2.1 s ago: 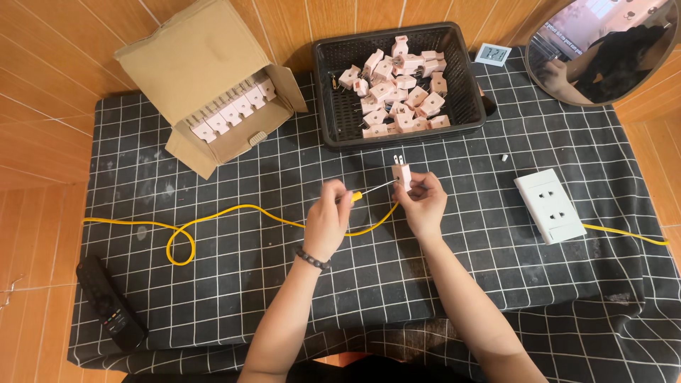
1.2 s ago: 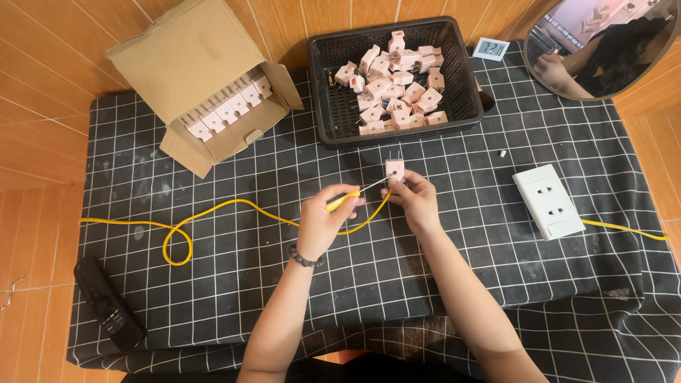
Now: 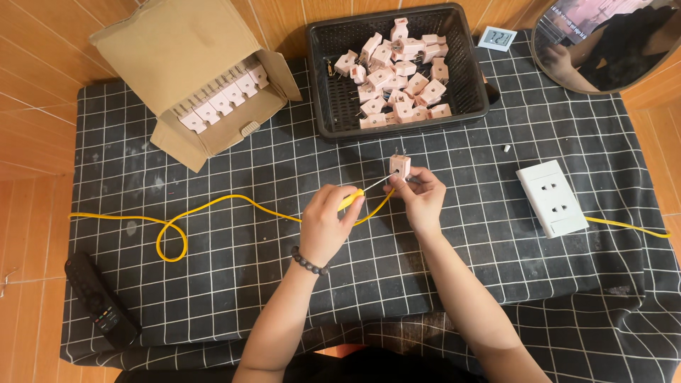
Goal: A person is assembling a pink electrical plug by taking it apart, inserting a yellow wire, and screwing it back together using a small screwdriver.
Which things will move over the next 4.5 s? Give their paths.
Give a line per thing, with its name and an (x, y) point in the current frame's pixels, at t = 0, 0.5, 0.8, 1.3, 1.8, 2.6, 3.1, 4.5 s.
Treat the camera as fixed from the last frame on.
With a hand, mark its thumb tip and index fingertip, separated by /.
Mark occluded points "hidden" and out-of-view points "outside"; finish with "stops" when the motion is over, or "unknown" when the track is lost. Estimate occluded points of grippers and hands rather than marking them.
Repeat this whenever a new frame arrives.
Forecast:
small yellow-handled screwdriver: (359, 194) (357, 195) (357, 197) (358, 193) (362, 188) (363, 191) (367, 190) (300, 174)
left hand: (362, 198)/(355, 192) (360, 199)/(355, 195) (355, 197)/(352, 196) (355, 195)/(350, 178) (358, 197)/(365, 191) (347, 181)/(367, 195) (362, 196)/(370, 184) (300, 175)/(297, 158)
right hand: (391, 176)/(397, 170) (389, 176)/(394, 172) (389, 179)/(399, 172) (393, 177)/(402, 170) (393, 174)/(402, 168) (404, 174)/(416, 168) (404, 173)/(414, 165) (402, 179)/(405, 162)

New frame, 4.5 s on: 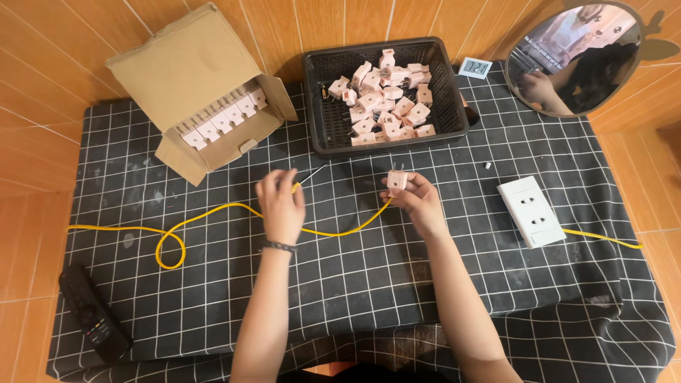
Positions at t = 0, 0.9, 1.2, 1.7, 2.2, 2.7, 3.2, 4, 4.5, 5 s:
pink plug with yellow wire: (397, 182) (384, 203) (384, 209) (374, 206) (329, 191) (359, 196) stops
white power socket with yellow cord: (531, 212) (531, 212) (531, 212) (531, 201) (368, 199) (369, 201) (371, 195) stops
left hand: (297, 188)/(295, 171) (380, 222)/(381, 205) (381, 221)/(381, 211) (374, 217)/(373, 199) (329, 198)/(321, 177) (367, 200)/(365, 185) (365, 218)/(355, 173) (364, 217)/(349, 170) (365, 218)/(354, 177) (365, 218)/(354, 179)
right hand: (392, 190)/(395, 176) (377, 200)/(379, 207) (428, 192)/(448, 169) (514, 218)/(545, 194) (367, 225)/(359, 180) (361, 225)/(362, 180) (369, 222)/(378, 166) (370, 222)/(381, 160) (369, 221)/(370, 173) (371, 220)/(371, 175)

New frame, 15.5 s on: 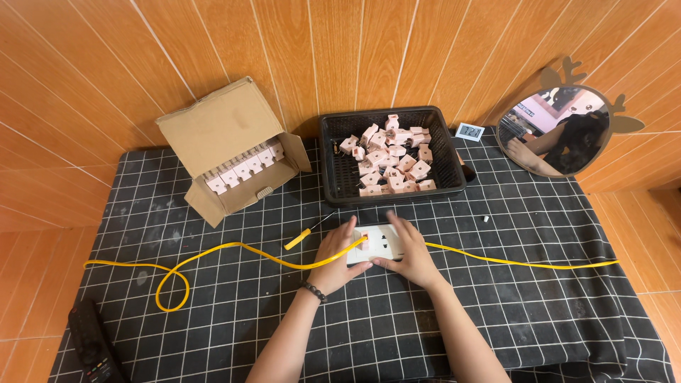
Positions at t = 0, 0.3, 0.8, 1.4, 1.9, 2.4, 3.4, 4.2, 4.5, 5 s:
pink plug with yellow wire: (364, 240) (364, 240) (364, 238) (384, 236) (390, 238) (384, 239) stops
left hand: (369, 262)/(359, 221) (368, 264)/(358, 224) (364, 239)/(366, 226) (386, 240)/(386, 226) (391, 242)/(393, 227) (366, 265)/(362, 228) (369, 263)/(363, 229) (369, 263)/(359, 226) stops

